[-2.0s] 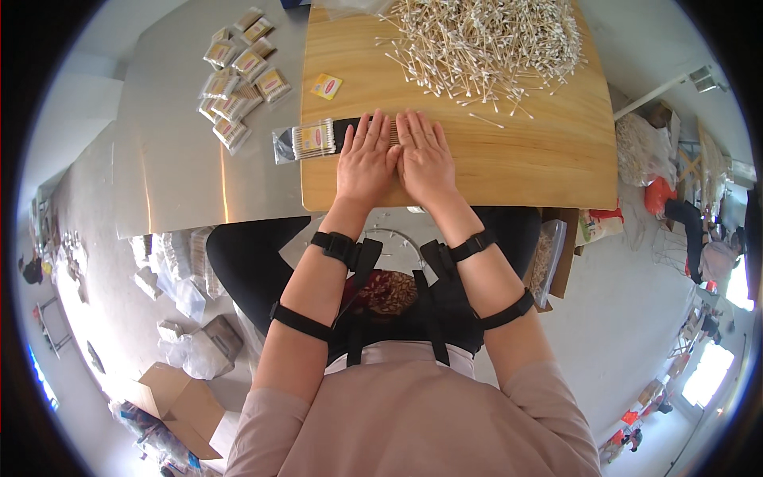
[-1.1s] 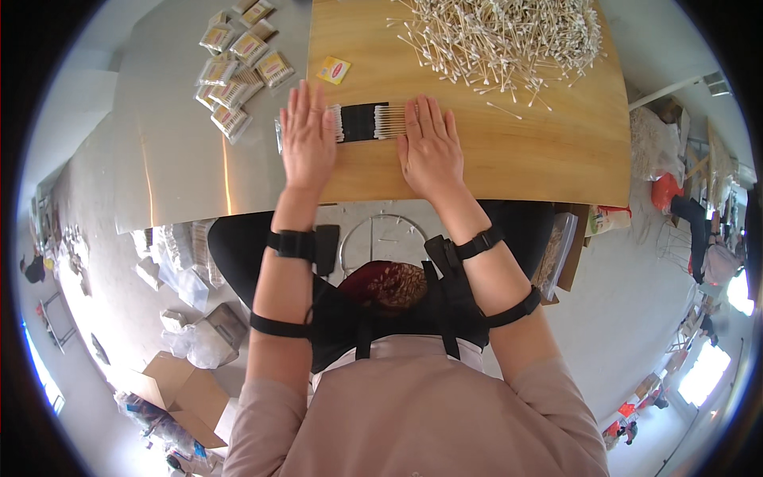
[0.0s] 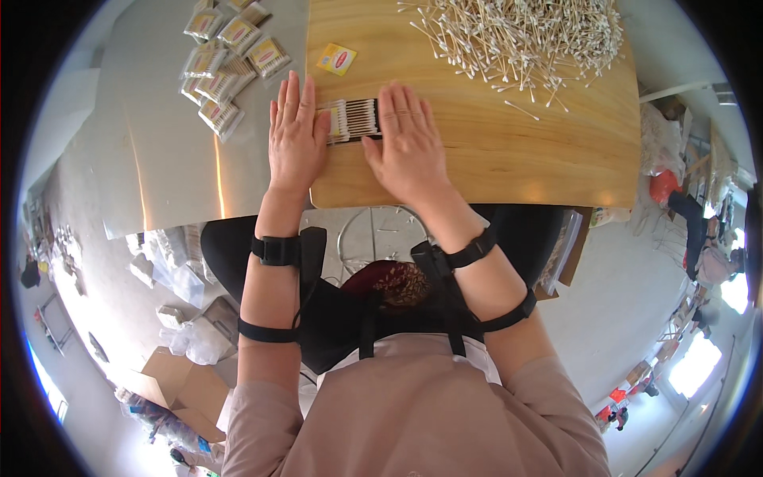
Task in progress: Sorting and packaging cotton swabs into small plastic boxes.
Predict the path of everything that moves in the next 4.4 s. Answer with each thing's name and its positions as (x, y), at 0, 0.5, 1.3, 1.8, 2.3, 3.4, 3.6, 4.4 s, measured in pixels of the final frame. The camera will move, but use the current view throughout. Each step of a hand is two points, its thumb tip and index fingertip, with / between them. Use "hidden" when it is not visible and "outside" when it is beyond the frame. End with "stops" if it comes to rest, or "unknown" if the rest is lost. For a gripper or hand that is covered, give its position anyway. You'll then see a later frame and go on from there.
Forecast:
aligned row of cotton swabs: (355, 118) (342, 121) (322, 125) stops
clear plastic packet with yellow label: (325, 124) (318, 124) (315, 125) (321, 123) (310, 127) stops
small bunch of loose cotton swabs: hidden hidden hidden hidden hidden (434, 87) (430, 86) (425, 107)
left hand: (323, 110)/(311, 77) (263, 112)/(283, 82) (256, 116)/(281, 79) (292, 104)/(285, 78) (443, 76)/(449, 46) (418, 89)/(417, 74) (409, 78)/(410, 67) (400, 112)/(402, 101)
right hand: (368, 137)/(381, 96) (349, 149)/(372, 96) (330, 159)/(351, 101) (381, 125)/(398, 84) (502, 132)/(504, 112) (459, 129)/(457, 126) (456, 132)/(455, 130) (445, 125)/(446, 117)

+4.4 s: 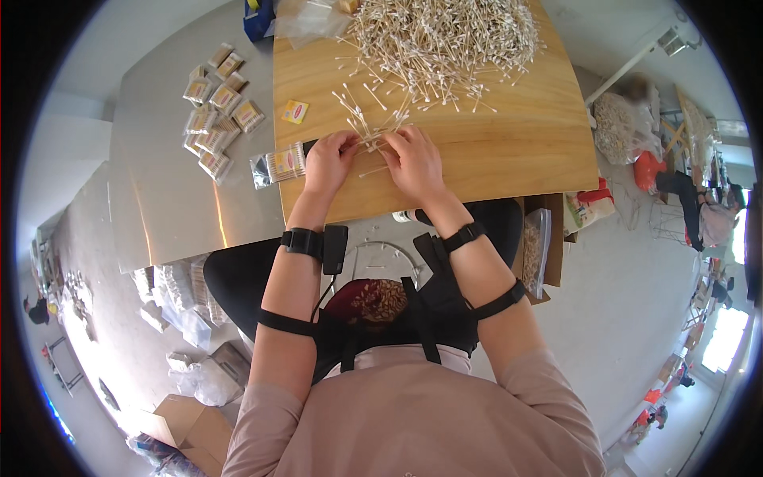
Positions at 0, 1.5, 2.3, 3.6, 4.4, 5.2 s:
small bunch of loose cotton swabs: (372, 140) (376, 164) stops
left hand: (354, 148)/(354, 139) (361, 162)/(362, 158) (360, 157)/(358, 154) (365, 165)/(364, 162) (366, 149)/(365, 144) (358, 148)/(354, 144)
right hand: (389, 151)/(387, 143) (408, 130)/(405, 128) (406, 129)/(407, 127) (420, 141)/(418, 138) (394, 146)/(395, 144) (415, 125)/(410, 122)

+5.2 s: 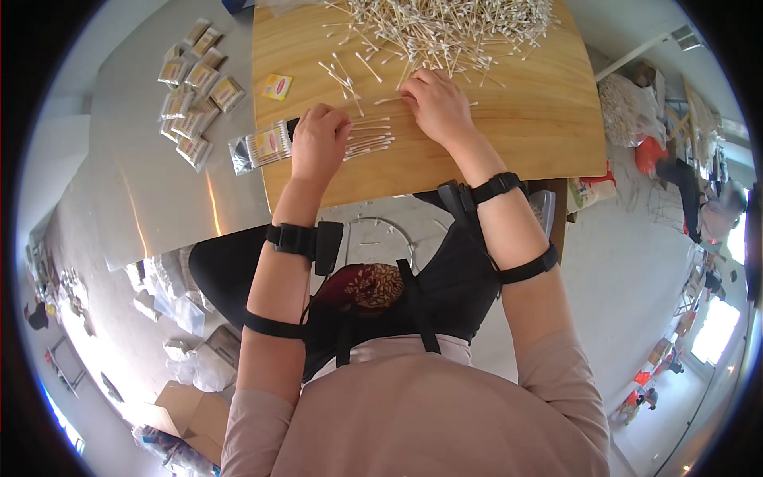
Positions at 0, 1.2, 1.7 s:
left hand: (346, 124)/(341, 120) (337, 85)/(336, 80) (318, 93)/(316, 88)
right hand: (410, 97)/(404, 94) (389, 116)/(394, 113) (363, 110)/(361, 108)

